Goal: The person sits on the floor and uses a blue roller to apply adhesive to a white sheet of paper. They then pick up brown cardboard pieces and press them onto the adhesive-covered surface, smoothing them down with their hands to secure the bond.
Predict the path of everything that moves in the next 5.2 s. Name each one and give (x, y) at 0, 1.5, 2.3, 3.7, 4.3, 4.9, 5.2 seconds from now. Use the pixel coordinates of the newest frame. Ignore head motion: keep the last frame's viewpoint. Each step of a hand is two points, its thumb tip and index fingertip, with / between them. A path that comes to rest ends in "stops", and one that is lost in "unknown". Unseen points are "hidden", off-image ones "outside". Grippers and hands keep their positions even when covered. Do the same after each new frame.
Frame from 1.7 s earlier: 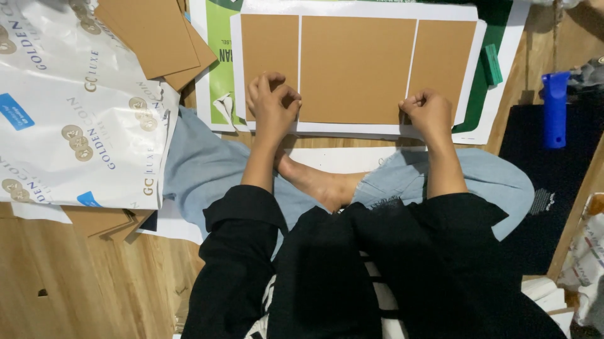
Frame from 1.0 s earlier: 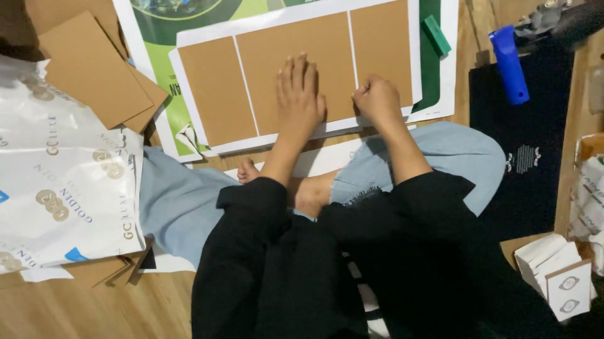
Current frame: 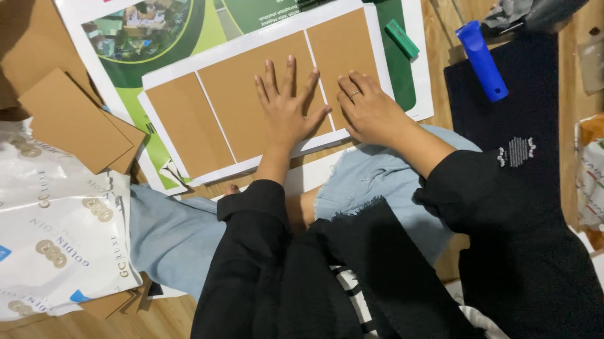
left hand: (333, 105)/(317, 68) (335, 108)/(320, 70) (336, 108)/(321, 70) (334, 107)/(320, 70) (273, 82)/(256, 54) (257, 83)/(227, 54) (256, 81)/(225, 53)
right hand: (344, 118)/(341, 92) (345, 122)/(339, 93) (345, 124)/(339, 92) (347, 124)/(340, 93) (353, 117)/(341, 94) (303, 51)/(304, 28) (301, 46)/(300, 28)

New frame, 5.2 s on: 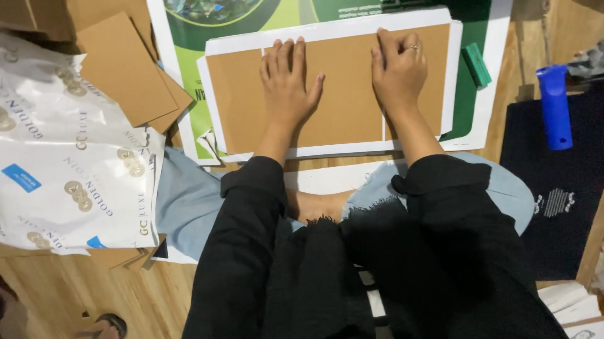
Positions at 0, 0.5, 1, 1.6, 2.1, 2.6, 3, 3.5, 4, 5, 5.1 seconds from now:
left hand: (321, 75)/(300, 40) (321, 75)/(300, 41) (323, 75)/(302, 42) (300, 81)/(279, 40) (278, 81)/(251, 56) (282, 85)/(252, 59) (279, 89)/(275, 78) (272, 153)/(282, 128) (277, 156)/(283, 127) (256, 152)/(244, 128) (254, 153)/(236, 124)
right hand: (376, 50)/(381, 32) (377, 50)/(379, 34) (378, 51)/(386, 32) (380, 50)/(382, 35) (379, 52)/(379, 38) (380, 53)/(379, 38) (380, 54)/(378, 39) (379, 53)/(378, 36) (357, 141)/(360, 115) (337, 142)/(333, 121) (336, 142)/(333, 120)

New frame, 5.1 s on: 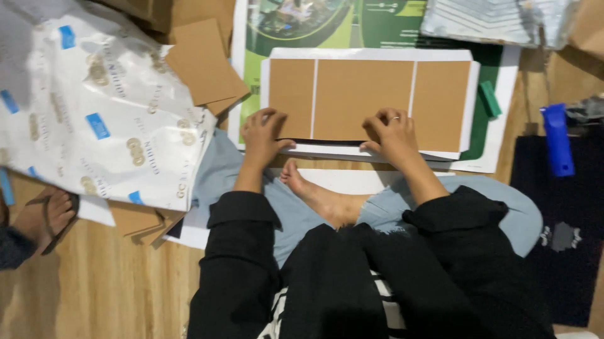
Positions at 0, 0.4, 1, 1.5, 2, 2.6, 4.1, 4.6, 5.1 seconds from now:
left hand: (292, 145)/(284, 116) (284, 144)/(238, 108) (273, 136)/(234, 111) (263, 125)/(246, 111) (265, 147)/(258, 124) (262, 136)/(256, 134) (360, 113)/(346, 72) (358, 112)/(346, 72) (360, 95)/(357, 57)
right hand: (366, 147)/(367, 126) (366, 147)/(368, 126) (365, 144)/(368, 126) (362, 141)/(367, 125) (365, 144)/(366, 125) (365, 144)/(366, 125) (413, 114)/(416, 100) (421, 119)/(433, 100) (419, 114)/(436, 96)

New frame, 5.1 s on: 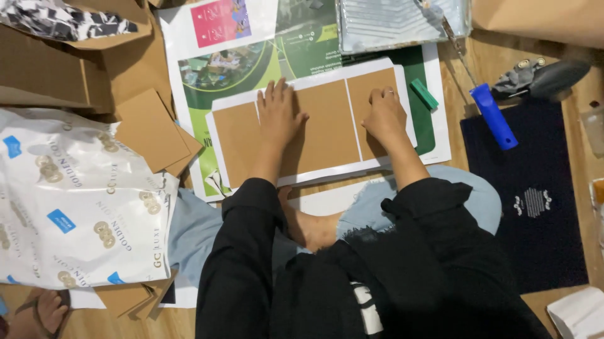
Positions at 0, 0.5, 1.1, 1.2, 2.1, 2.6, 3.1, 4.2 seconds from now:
white paper sheet with three brown cardboard panels: (308, 127) (308, 127) (308, 127) (308, 127) (309, 121) (309, 120) (312, 116) (245, 55)
left hand: (305, 119)/(291, 87) (302, 108)/(295, 86) (350, 180)/(351, 153) (337, 175)/(341, 158) (338, 158)/(334, 157) (270, 164)/(278, 161) (287, 154)/(283, 154) (197, 160)/(176, 155)
right hand: (363, 123)/(372, 103) (364, 122)/(373, 102) (375, 105)/(396, 87) (384, 94)/(403, 85) (355, 140)/(348, 144) (388, 126)/(378, 122) (387, 129)/(395, 117) (406, 117)/(414, 89)

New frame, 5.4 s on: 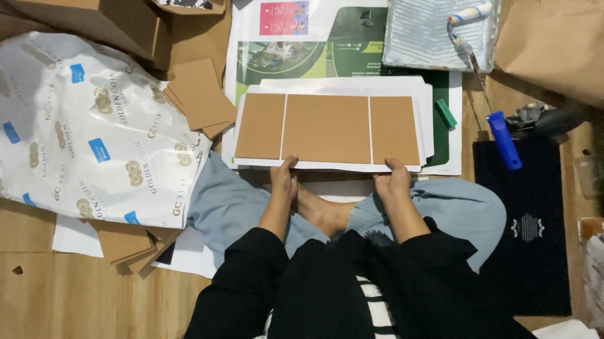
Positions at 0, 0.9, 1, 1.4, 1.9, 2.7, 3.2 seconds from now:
white paper sheet with three brown cardboard panels: (327, 129) (330, 124) (330, 124) (330, 125) (333, 118) (330, 123) (329, 123)
left hand: (300, 155)/(292, 153) (301, 154)/(291, 150) (301, 152)/(289, 148) (301, 154)/(289, 150) (301, 151)/(290, 143) (302, 153)/(291, 149) (294, 152)/(279, 147)
right hand: (387, 158)/(392, 153) (394, 154)/(394, 151) (394, 154)/(394, 152) (387, 159)/(392, 157) (393, 153)/(402, 146) (387, 158)/(391, 155) (384, 166)/(395, 154)

